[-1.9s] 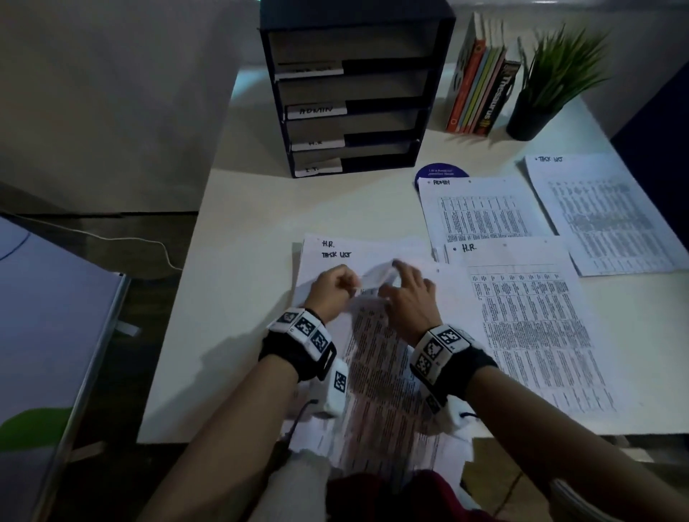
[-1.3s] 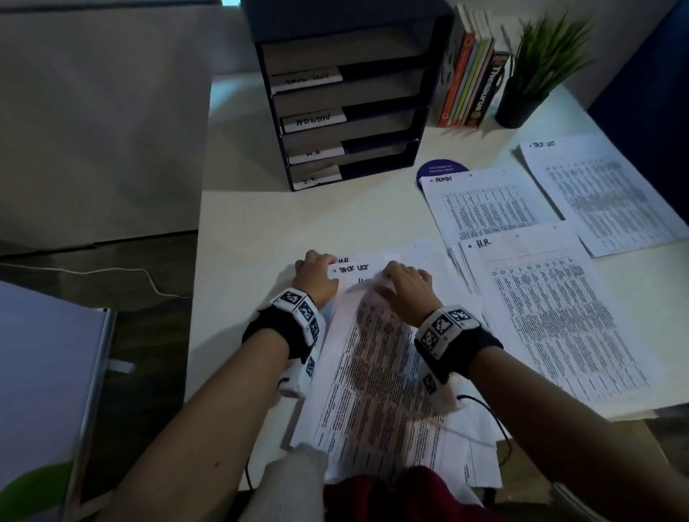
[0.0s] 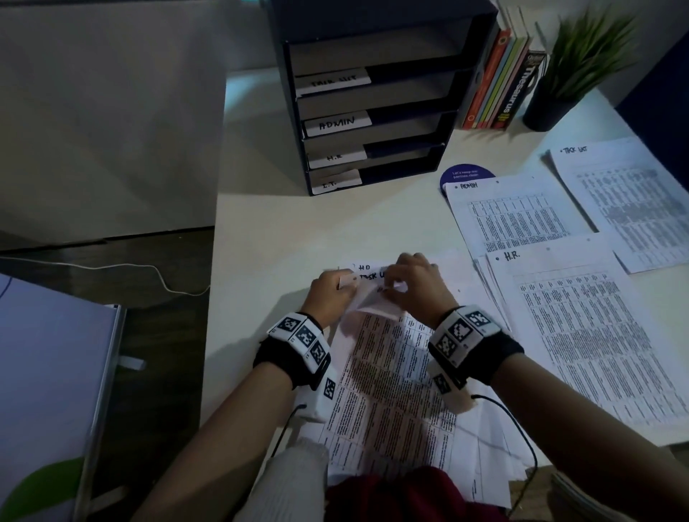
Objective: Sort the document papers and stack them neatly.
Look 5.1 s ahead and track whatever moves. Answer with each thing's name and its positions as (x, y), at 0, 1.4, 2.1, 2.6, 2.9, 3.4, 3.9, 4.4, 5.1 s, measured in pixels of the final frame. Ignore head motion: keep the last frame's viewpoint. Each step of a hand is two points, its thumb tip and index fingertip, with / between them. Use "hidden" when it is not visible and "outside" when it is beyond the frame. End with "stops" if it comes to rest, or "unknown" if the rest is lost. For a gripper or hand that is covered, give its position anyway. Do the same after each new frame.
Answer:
printed sheets headed H.R.: (393, 344) (400, 347) (382, 247) (413, 219) (464, 93) (567, 216) (568, 330) (569, 330) (584, 336)
printed sheets headed Admin: (390, 387) (387, 390) (394, 386) (407, 366) (407, 366) (407, 366) (407, 366) (407, 366) (436, 383)
left hand: (356, 282)/(354, 284) (365, 253)/(369, 283) (354, 174)/(355, 197) (396, 148)/(401, 168) (372, 59)/(364, 60) (491, 198)/(487, 186) (504, 309)/(485, 275) (475, 278)/(467, 251) (396, 271)/(392, 268)
right hand: (384, 291)/(387, 289) (395, 294)/(392, 289) (401, 286)/(392, 277) (430, 141)/(430, 133) (583, 55)/outside (663, 219)/(655, 219) (648, 312)/(646, 306) (589, 300)/(601, 278) (433, 320)/(449, 262)

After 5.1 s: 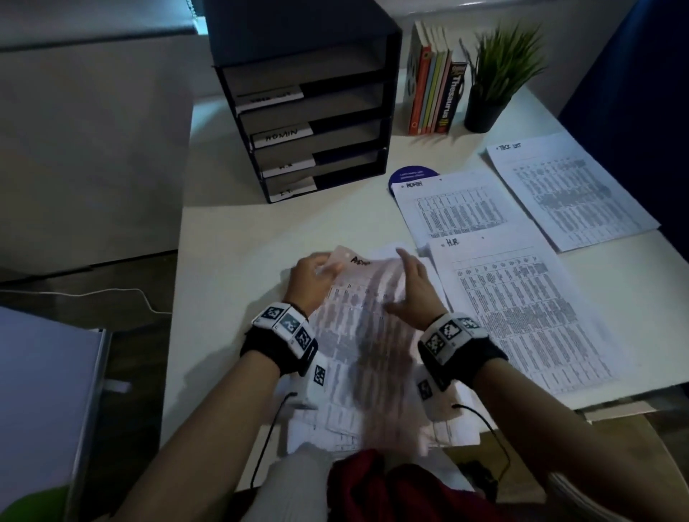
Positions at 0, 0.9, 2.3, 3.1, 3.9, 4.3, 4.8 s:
printed sheets headed Admin: (361, 350) (377, 391) (360, 383) (357, 368) (349, 366) (352, 367) (357, 370)
left hand: (340, 262)/(339, 261) (324, 298)/(338, 301) (308, 266)/(313, 277) (308, 259)/(309, 277) (319, 284)/(318, 284) (301, 273)/(291, 233) (320, 276)/(326, 278)
right hand: (380, 305)/(392, 251) (355, 297)/(366, 267) (333, 309)/(333, 299) (339, 313)/(334, 302) (336, 311)/(327, 302) (336, 293)/(333, 285) (353, 303)/(343, 297)

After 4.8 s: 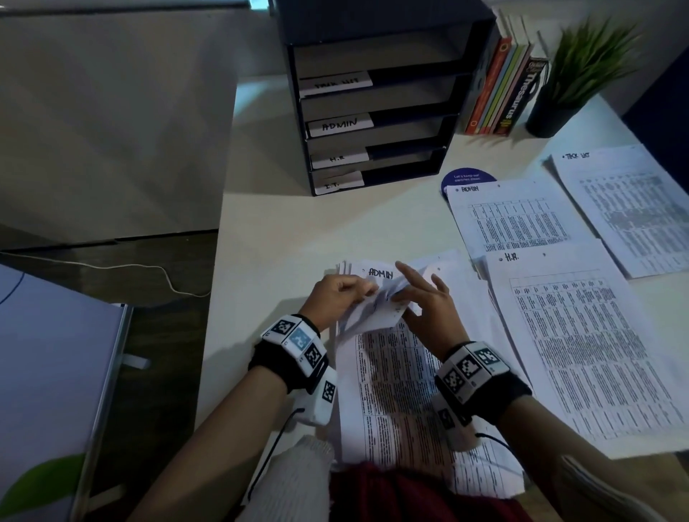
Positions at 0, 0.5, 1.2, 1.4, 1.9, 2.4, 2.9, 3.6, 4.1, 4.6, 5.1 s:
printed sheets headed Task List: (415, 366) (424, 351) (417, 353) (418, 354) (419, 323) (433, 126) (447, 206) (687, 109) (636, 211) stops
printed sheets headed Admin: (415, 393) (433, 378) (423, 377) (422, 377) (438, 390) (434, 359) stops
left hand: (372, 282)/(375, 284) (354, 269)/(363, 284) (370, 257)/(381, 271) (367, 264)/(374, 279) (365, 274)/(364, 270) (363, 79)/(363, 68) (390, 207)/(385, 195) (616, 144)/(619, 136) (609, 233)/(589, 215) (601, 215)/(580, 212) (422, 225)/(423, 230)
right hand: (402, 313)/(393, 306) (399, 266)/(396, 270) (378, 297)/(383, 242) (377, 309)/(386, 261) (418, 285)/(409, 279) (471, 168)/(493, 148) (513, 224)/(517, 206) outside outside outside (502, 293)/(488, 283)

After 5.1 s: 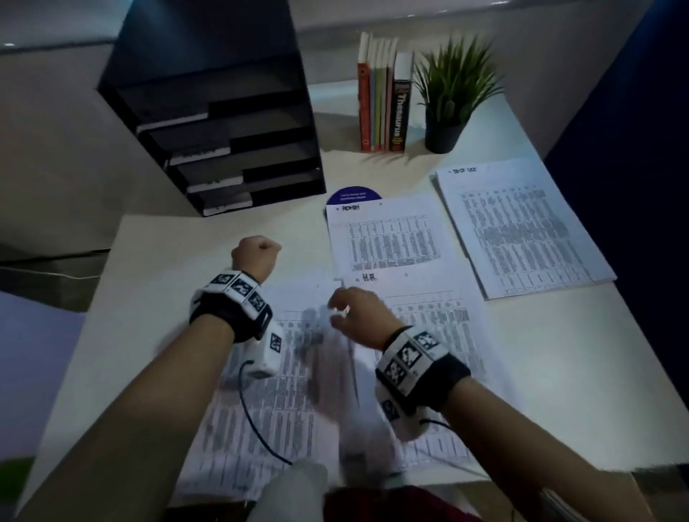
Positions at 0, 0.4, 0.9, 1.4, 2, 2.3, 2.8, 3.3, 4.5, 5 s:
printed sheets headed H.R.: (431, 350) (431, 350) (431, 350) (431, 350) (431, 350) (431, 350) (431, 350) (431, 350) (437, 379) (438, 369)
printed sheets headed Admin: (269, 382) (261, 388) (264, 391) (240, 392) (266, 398) (223, 358) (253, 222) (336, 139) (396, 262) (400, 256)
left hand: (271, 247)/(280, 252) (220, 293)/(231, 289) (226, 312)/(231, 309) (205, 277)/(213, 284) (217, 295)/(223, 292) (156, 271)/(204, 285) (192, 220)/(191, 205) (260, 183)/(257, 182) (350, 275)/(340, 267) (322, 264)/(320, 255)
right hand: (331, 316)/(327, 305) (289, 347)/(289, 307) (277, 350)/(258, 280) (237, 332)/(241, 296) (260, 369)/(247, 332) (258, 273)/(256, 280) (313, 235)/(321, 214) (379, 189)/(388, 169) (414, 320)/(406, 308) (399, 297)/(385, 276)

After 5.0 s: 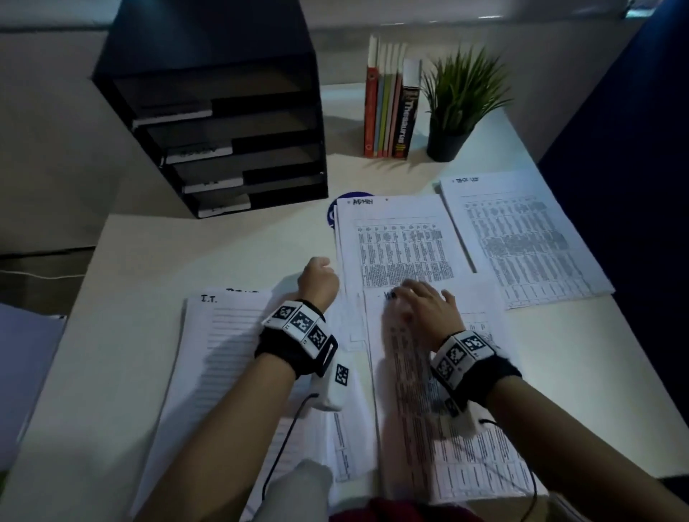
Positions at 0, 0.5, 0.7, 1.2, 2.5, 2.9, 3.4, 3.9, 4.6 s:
lined sheets headed I.T.: (237, 393) (237, 393) (237, 393) (250, 405) (258, 404) (254, 410) (270, 405) (272, 375) (383, 234)
left hand: (326, 272)/(324, 262) (193, 298)/(210, 279) (200, 307)/(206, 285) (210, 313)/(195, 329) (187, 338)/(191, 287) (209, 328)/(226, 346) (216, 323)/(226, 315) (205, 335)/(209, 323) (316, 239)/(322, 238)
right hand: (406, 307)/(391, 285) (292, 343)/(287, 311) (272, 374)/(277, 326) (279, 363)/(280, 306) (256, 318)/(249, 298) (231, 303)/(236, 327) (270, 326)/(267, 310) (292, 298)/(299, 286) (471, 297)/(473, 300)

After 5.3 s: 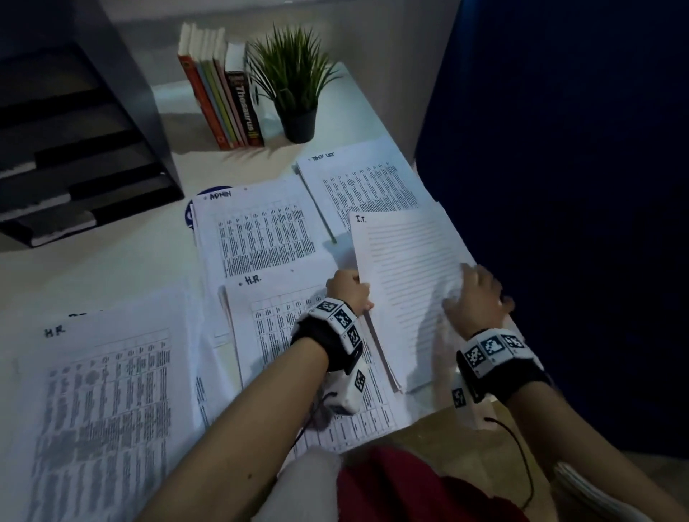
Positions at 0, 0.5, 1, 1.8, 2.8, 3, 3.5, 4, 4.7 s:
lined sheets headed I.T.: (420, 291) (433, 282) (435, 269) stops
table sheet headed H.R.: (108, 414) (108, 414) (108, 414) (111, 430) (97, 440) (79, 443) (42, 456) (57, 453) (56, 457)
table sheet headed Admin: hidden hidden hidden hidden (103, 415) (96, 417) (87, 417) (91, 419) (117, 406)
left hand: (362, 285)/(370, 283) (360, 287)/(351, 279) (194, 285)/(201, 285) (51, 355)/(48, 322) (24, 351)/(33, 357) (15, 350)/(29, 372) (7, 370)/(33, 366) (18, 371)/(31, 340) (13, 369)/(38, 351)
right hand: (448, 299)/(462, 264) (390, 307)/(398, 275) (226, 304)/(231, 268) (141, 401)/(125, 347) (106, 408)/(63, 327) (97, 412)/(57, 326) outside/(41, 386) (7, 359)/(35, 363) (42, 342)/(56, 336)

